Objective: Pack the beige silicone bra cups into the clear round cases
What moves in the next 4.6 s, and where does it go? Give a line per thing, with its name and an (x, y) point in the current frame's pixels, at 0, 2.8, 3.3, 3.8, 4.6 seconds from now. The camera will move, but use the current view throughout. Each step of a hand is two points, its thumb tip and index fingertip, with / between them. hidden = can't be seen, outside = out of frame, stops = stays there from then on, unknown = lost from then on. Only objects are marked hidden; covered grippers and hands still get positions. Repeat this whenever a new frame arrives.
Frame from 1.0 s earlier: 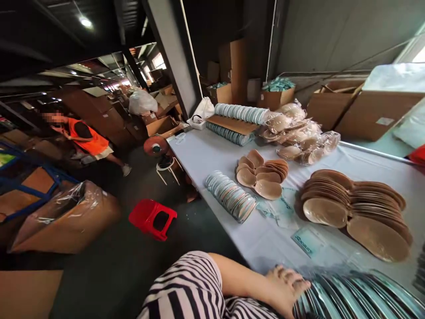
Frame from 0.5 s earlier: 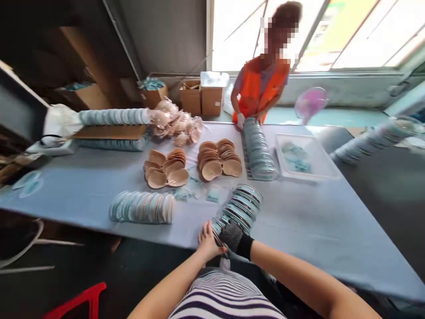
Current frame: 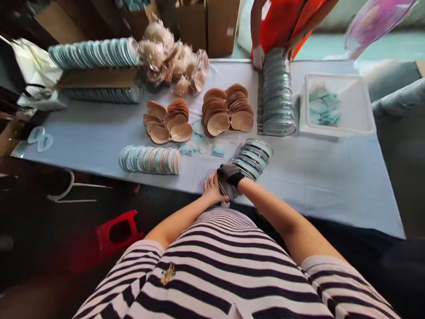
long stack of clear round cases with dark teal rims: (248, 164) hidden (273, 153) stops
short stack of clear round cases with pale teal inserts: (150, 160) (150, 160) (160, 164) (196, 170) (206, 169)
left hand: (228, 203)/(216, 176) (147, 172)/(147, 169) (133, 154)/(136, 155) (166, 171)/(171, 165) (172, 176)/(170, 166)

